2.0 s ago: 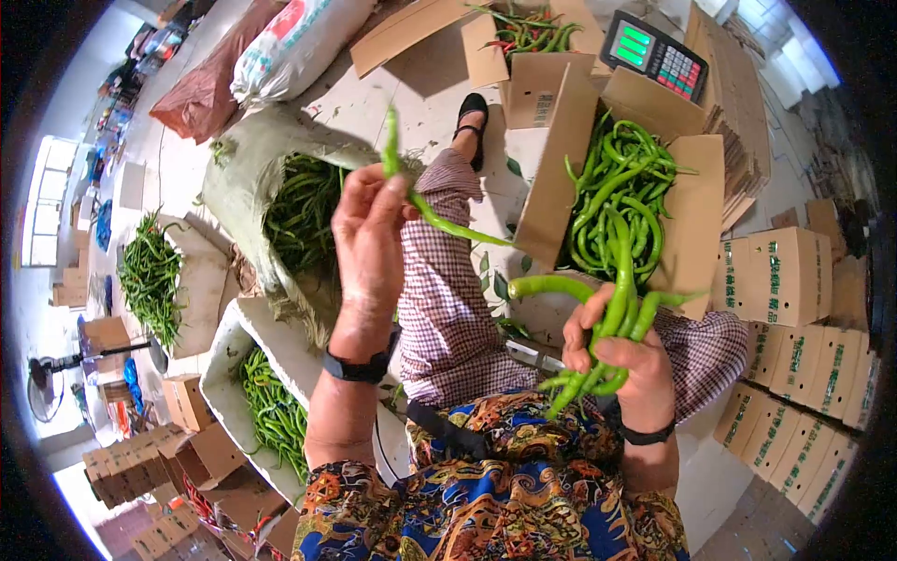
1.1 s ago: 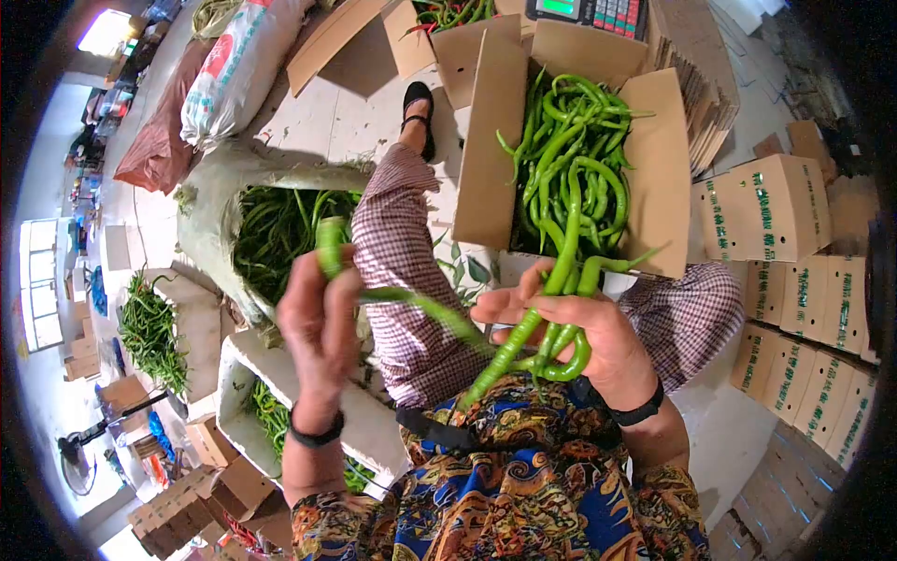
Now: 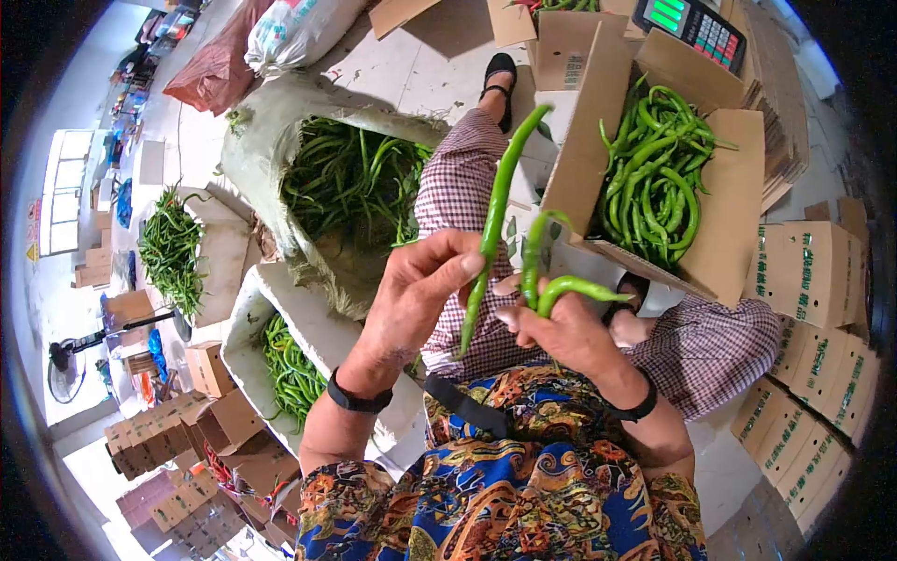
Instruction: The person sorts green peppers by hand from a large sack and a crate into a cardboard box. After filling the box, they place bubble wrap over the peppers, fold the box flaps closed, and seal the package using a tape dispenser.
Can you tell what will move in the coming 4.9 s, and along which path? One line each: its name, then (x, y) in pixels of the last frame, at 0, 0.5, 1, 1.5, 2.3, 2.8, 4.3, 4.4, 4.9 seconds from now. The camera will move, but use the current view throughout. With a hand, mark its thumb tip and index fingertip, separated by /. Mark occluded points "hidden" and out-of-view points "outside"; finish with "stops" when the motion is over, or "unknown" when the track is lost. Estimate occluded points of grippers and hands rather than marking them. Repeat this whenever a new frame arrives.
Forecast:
bunch of green peppers: (549, 288) (562, 291) (567, 292) (543, 289) (609, 300) (646, 315) (728, 354) (701, 335) (342, 275)
pair of green peppers: (533, 252) (510, 240) (509, 250) (542, 253) (458, 256) (493, 280) hidden hidden hidden
left hand: (473, 252)/(492, 256) (515, 231)/(521, 212) (508, 241)/(513, 219) (550, 287)/(542, 249) (458, 225)/(470, 208) (537, 278)/(525, 250) (630, 202)/(613, 172) (633, 259)/(628, 222) (345, 293)/(346, 285)
right hand: (503, 314)/(500, 297) (519, 301)/(513, 285) (552, 280)/(521, 256) (525, 295)/(519, 263) (634, 237)/(591, 204) (701, 244)/(672, 199) (735, 345)/(718, 339) (706, 328)/(699, 313) (649, 250)/(633, 224)

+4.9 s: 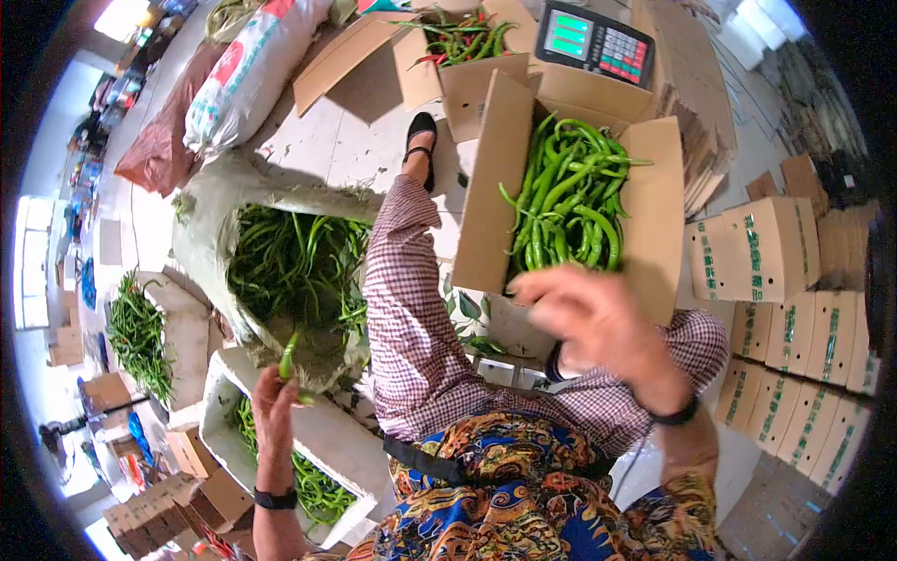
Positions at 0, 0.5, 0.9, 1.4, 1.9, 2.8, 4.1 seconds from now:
handful of green peppers: hidden hidden hidden hidden (302, 249) (273, 288) (269, 394)
left hand: (293, 381)/(293, 373) (267, 452)/(266, 449) (292, 311)/(289, 304) (324, 255)/(301, 240) (322, 255)/(304, 239) (288, 299)/(291, 284) (271, 414)/(290, 365)
right hand: (539, 315)/(523, 292) (552, 213)/(539, 198) (519, 298)/(507, 269) (465, 365)/(467, 362) (440, 336)/(443, 332) (390, 353)/(389, 347) (365, 250)/(357, 243)

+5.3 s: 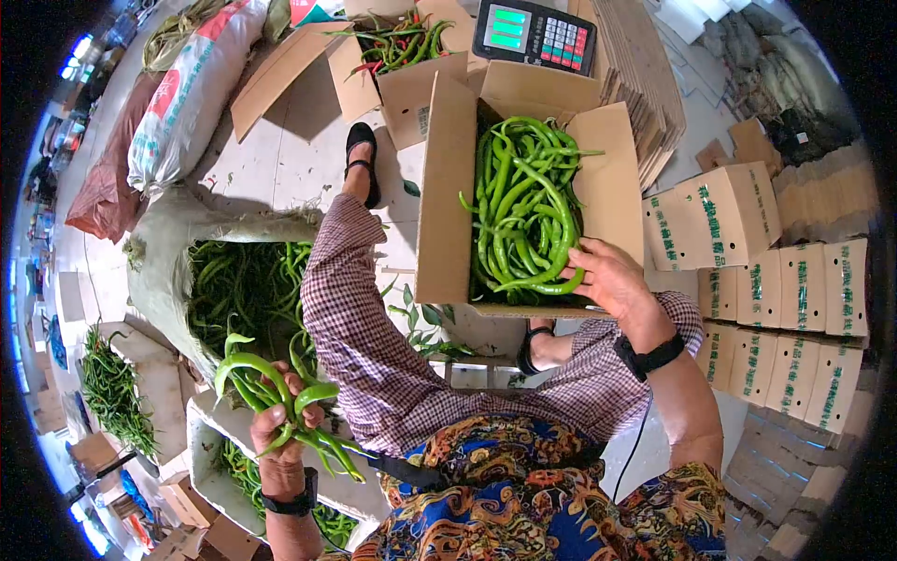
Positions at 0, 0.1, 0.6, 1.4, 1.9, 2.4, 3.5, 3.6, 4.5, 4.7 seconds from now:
handful of green peppers: (280, 396) (282, 395) (262, 383) (263, 406) (271, 405) (281, 412) (307, 383) (303, 379) (265, 395) (285, 386)
few long green peppers: (563, 231) (562, 230) (543, 219) (543, 219) (543, 219) (543, 219) (543, 219) (543, 219) hidden hidden
curled green peppers: hidden hidden (296, 366) (265, 348) (269, 334) (426, 219) (535, 132) (530, 131) hidden hidden
left hand: (275, 413)/(277, 363) (275, 409)/(279, 361) (257, 390)/(270, 350) (275, 407)/(284, 389) (275, 402)/(284, 386) (273, 395)/(271, 380) (310, 373)/(312, 364) (305, 369)/(307, 358) (240, 390)/(246, 348) (264, 390)/(270, 372)
right hand: (572, 247)/(565, 244) (573, 255)/(573, 250) (493, 336)/(485, 312) (269, 346)/(270, 353) (273, 339)/(272, 332) (427, 266)/(420, 216) (551, 135)/(552, 116) (543, 135)/(546, 112) (306, 402)/(304, 406) (323, 393)/(326, 383)

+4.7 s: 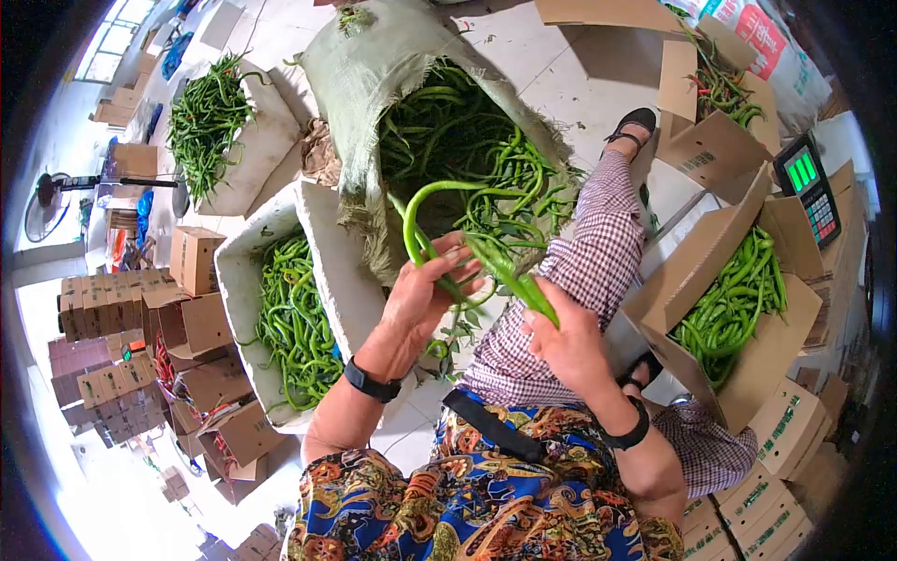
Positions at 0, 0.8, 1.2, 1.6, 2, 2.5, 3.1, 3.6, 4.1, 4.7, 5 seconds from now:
handful of green peppers: (484, 266) (514, 265) (545, 267) (563, 263) (582, 258) (563, 235) (571, 262) (640, 279) (806, 338) (747, 336) (747, 336)
straight green pepper: hidden hidden hidden hidden hidden (559, 219) (413, 243) hidden hidden hidden hidden
left hand: (456, 251)/(465, 237) (523, 328)/(510, 268) (517, 313)/(513, 268) (520, 323)/(525, 299) (507, 321)/(503, 288) (529, 294)/(520, 275) (417, 289)/(436, 270) (289, 344)/(280, 339) (484, 283)/(489, 276) (516, 267)/(519, 264) (504, 249)/(505, 248)
right hand: (529, 309)/(528, 300) (504, 297)/(502, 274) (531, 280)/(532, 252) (560, 258)/(555, 239) (564, 256)/(575, 228) (545, 266)/(537, 231) (584, 251)/(560, 223) (654, 311)/(610, 264) (813, 338)/(803, 319) (743, 362)/(757, 344) (763, 397)/(761, 374)

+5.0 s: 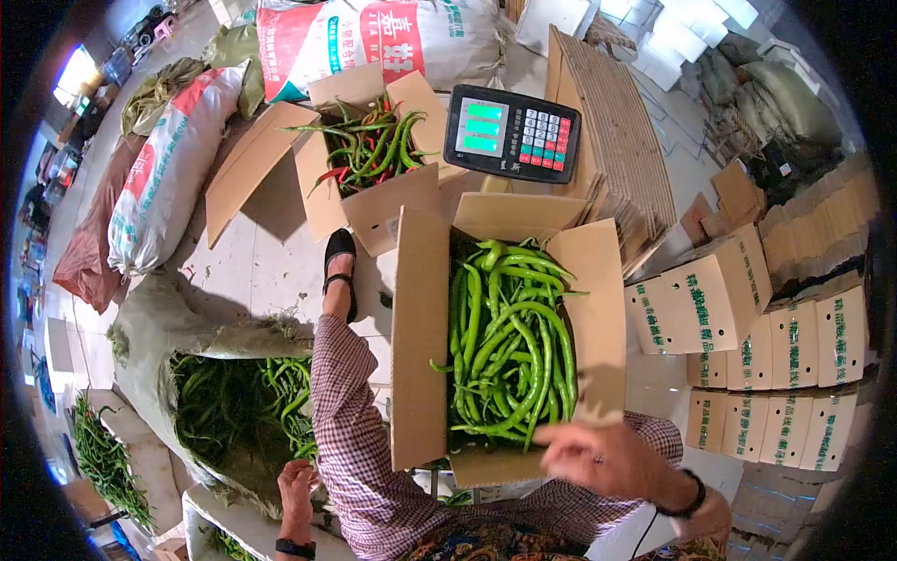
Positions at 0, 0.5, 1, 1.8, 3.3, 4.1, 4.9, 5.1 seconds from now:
left hand: (308, 470)/(310, 466) (293, 447)/(295, 443) (305, 394)/(300, 358) (441, 392)/(442, 383) (509, 399)/(508, 344) (490, 412)/(502, 373) stops
right hand: (553, 472)/(544, 438) (507, 523)/(482, 509) (633, 358)/(636, 336) (606, 365)/(602, 353) (554, 340)/(563, 320) (533, 286)/(545, 277) (554, 283)/(559, 285) (549, 274)/(566, 256)

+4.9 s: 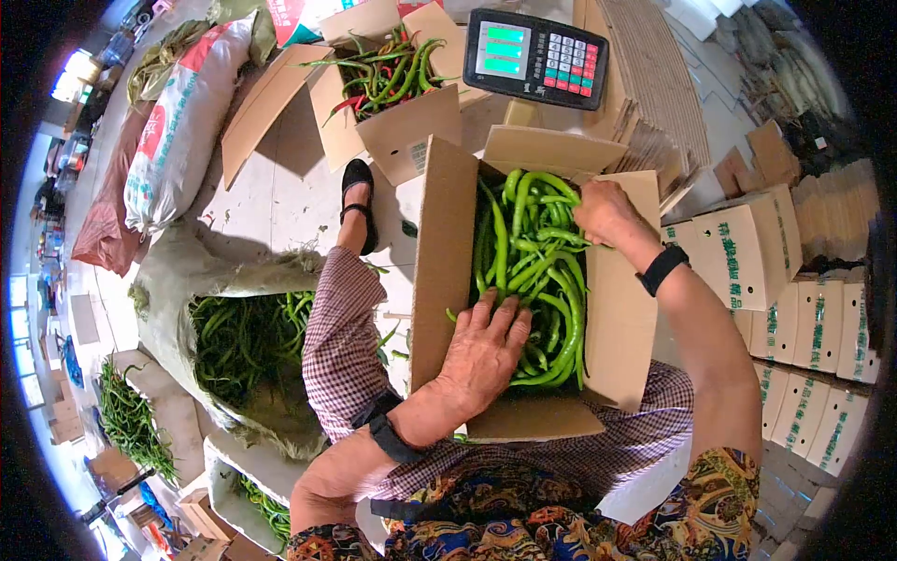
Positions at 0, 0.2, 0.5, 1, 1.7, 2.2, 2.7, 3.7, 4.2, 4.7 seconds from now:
sheet of bubble wrap: hidden hidden hidden hidden hidden hidden hidden (633, 465) (682, 455) (498, 346)
left hand: (510, 349)/(523, 311) (509, 350)/(522, 308) (507, 348)/(521, 305) (511, 374)/(519, 330) (513, 389)/(522, 349) (509, 391)/(516, 352) (491, 378)/(503, 335) (582, 497)/(590, 469) (632, 526)/(660, 489) (346, 388)/(348, 377)
right hand: (580, 210)/(586, 214) (575, 198)/(593, 182) (510, 233)/(511, 176) (569, 222)/(568, 215) (551, 214)/(548, 207) (541, 227)/(543, 215) (723, 304)/(714, 283) (609, 464)/(598, 459) (638, 487)/(652, 464) (705, 464)/(733, 447)

